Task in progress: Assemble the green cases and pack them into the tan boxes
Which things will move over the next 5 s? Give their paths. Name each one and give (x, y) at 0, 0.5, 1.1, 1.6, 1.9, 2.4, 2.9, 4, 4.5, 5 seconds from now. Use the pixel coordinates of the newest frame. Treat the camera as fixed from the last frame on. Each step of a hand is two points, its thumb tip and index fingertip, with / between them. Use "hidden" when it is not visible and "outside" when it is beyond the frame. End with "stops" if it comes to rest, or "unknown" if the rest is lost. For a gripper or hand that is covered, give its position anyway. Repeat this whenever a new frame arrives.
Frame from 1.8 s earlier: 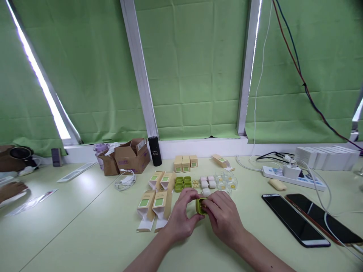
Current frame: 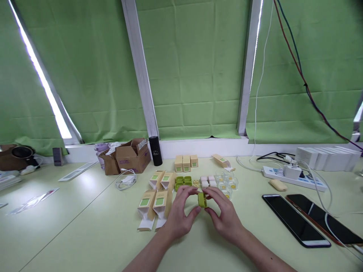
left hand: (198, 207)/(198, 190) (196, 200)/(196, 203) (198, 201)/(198, 205) (197, 201)/(197, 205) (197, 201)/(197, 205) (197, 201)/(197, 205) (197, 201)/(196, 205) (196, 199)/(195, 205) (193, 198)/(192, 188) (198, 208)/(202, 194)
right hand: (210, 207)/(203, 192) (211, 207)/(205, 194) (210, 208)/(204, 196) (210, 209)/(204, 196) (210, 209)/(204, 196) (210, 209)/(204, 196) (210, 209)/(204, 196) (211, 208)/(205, 195) (210, 206)/(202, 192) (210, 208)/(199, 200)

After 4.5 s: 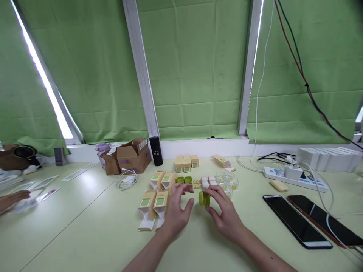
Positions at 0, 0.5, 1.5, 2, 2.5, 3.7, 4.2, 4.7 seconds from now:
left hand: (193, 198)/(192, 188) (199, 208)/(202, 194) (198, 207)/(201, 193) (198, 208)/(202, 193) (199, 206)/(201, 192) (197, 199)/(198, 211) (199, 202)/(197, 208) (202, 211)/(201, 196)
right hand: (211, 207)/(203, 193) (211, 208)/(200, 201) (210, 206)/(201, 203) (210, 206)/(200, 203) (210, 208)/(200, 196) (207, 205)/(203, 191) (208, 202)/(203, 192) (208, 200)/(200, 199)

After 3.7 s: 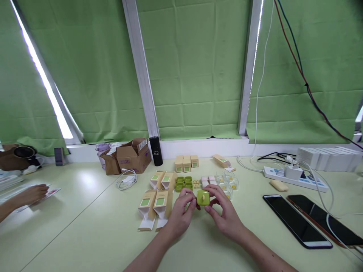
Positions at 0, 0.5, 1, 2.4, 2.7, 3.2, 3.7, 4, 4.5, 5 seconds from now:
green square case cap: (203, 198) (204, 198) (205, 202) (192, 191) (192, 190) (189, 189) (189, 188) (187, 188) (189, 189) (191, 192)
small yellow ring loop: (203, 196) (204, 194) (201, 197) hidden hidden hidden hidden hidden hidden (185, 193)
white cube insert: hidden hidden hidden hidden hidden (209, 187) (208, 190) (208, 192) (206, 192) (203, 194)
left hand: (197, 199)/(198, 211) (198, 202)/(197, 207) (201, 211)/(201, 196) (195, 201)/(187, 186) (194, 200)/(187, 185) (192, 196)/(186, 183) (190, 195)/(186, 183) (188, 191)/(186, 181) (187, 189)/(189, 183) (192, 193)/(192, 185)
right hand: (207, 205)/(203, 191) (208, 202)/(203, 192) (208, 200)/(200, 199) (211, 199)/(205, 191) (211, 195)/(206, 191) (214, 185)/(209, 184) (212, 191)/(209, 185) (207, 196)/(206, 188) (204, 192)/(202, 188) (202, 195)/(201, 190)

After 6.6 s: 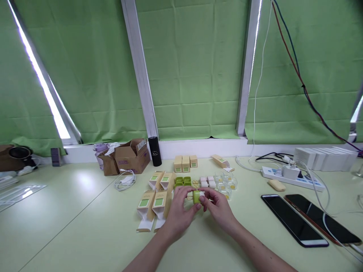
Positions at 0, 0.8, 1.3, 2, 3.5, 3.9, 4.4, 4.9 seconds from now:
left hand: (200, 204)/(196, 191) (197, 201)/(192, 184) (196, 198)/(194, 184) (197, 199)/(196, 185) (201, 202)/(199, 186) (202, 202)/(199, 185) (201, 201)/(199, 185) (197, 197)/(197, 186)
right hand: (200, 196)/(197, 190) (202, 195)/(200, 196) (202, 204)/(197, 193) stops

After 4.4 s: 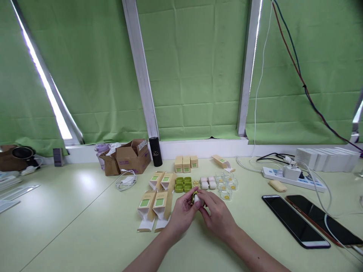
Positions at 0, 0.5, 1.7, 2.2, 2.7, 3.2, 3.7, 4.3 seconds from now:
green square case cap: (194, 197) (196, 197) (200, 200) (197, 197) (192, 191) (188, 188) stops
small yellow ring loop: hidden hidden (198, 203) (194, 199) (186, 190) (183, 186) stops
white cube insert: (197, 198) (197, 198) hidden hidden hidden (193, 191) stops
clear cover with yellow label: (226, 194) (226, 194) (226, 194) (224, 193) (223, 192) (208, 202) (208, 197) (214, 191)
left hand: (202, 201)/(200, 186) (197, 197)/(198, 186) (195, 205)/(202, 190) (198, 203)/(197, 189) (193, 195)/(191, 185) (190, 190)/(191, 189) (184, 187)/(190, 191) (184, 187)/(191, 191)
right hand: (203, 205)/(195, 195) (202, 205)/(198, 191) (202, 194)/(199, 199) (211, 189)/(209, 193) (230, 197)/(227, 199) (214, 209)/(208, 199) (209, 202)/(208, 192) (220, 184)/(208, 180)

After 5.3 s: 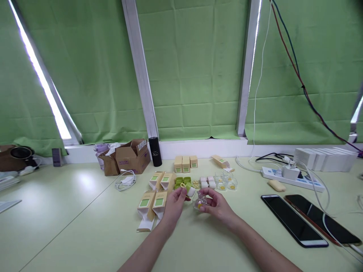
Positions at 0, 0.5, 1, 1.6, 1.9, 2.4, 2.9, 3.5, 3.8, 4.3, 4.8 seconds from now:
green square case cap: (188, 188) (190, 191) (193, 194) (194, 195) (195, 196) (195, 196) (197, 194) (199, 192) stops
small yellow ring loop: (183, 185) (185, 187) (188, 188) (190, 191) (190, 191) (191, 191) (193, 189) (197, 185) (198, 184) (197, 184) hidden
white cube insert: (192, 192) (194, 195) (196, 197) (198, 199) hidden hidden hidden hidden hidden hidden (202, 190)
clear cover with yellow label: (200, 202) (200, 200) (200, 201) (200, 202) (200, 202) (199, 203) (199, 200) (200, 195) (200, 195) (200, 195) (203, 191)
left hand: (186, 188)/(191, 194) (190, 190)/(192, 197) (194, 192)/(193, 200) (196, 195)/(197, 197) (197, 196)/(198, 197) (198, 197)/(199, 196) (196, 195)/(195, 189) (198, 203)/(195, 188) (197, 202)/(195, 189) stops
right hand: (200, 209)/(200, 195) (200, 203)/(199, 195) (199, 205)/(199, 195) (199, 204)/(200, 195) (199, 205)/(199, 195) (200, 205)/(199, 189) (202, 201)/(201, 188) (203, 197)/(203, 186) (203, 199)/(203, 188) (202, 203)/(203, 186) (209, 193)/(206, 187)

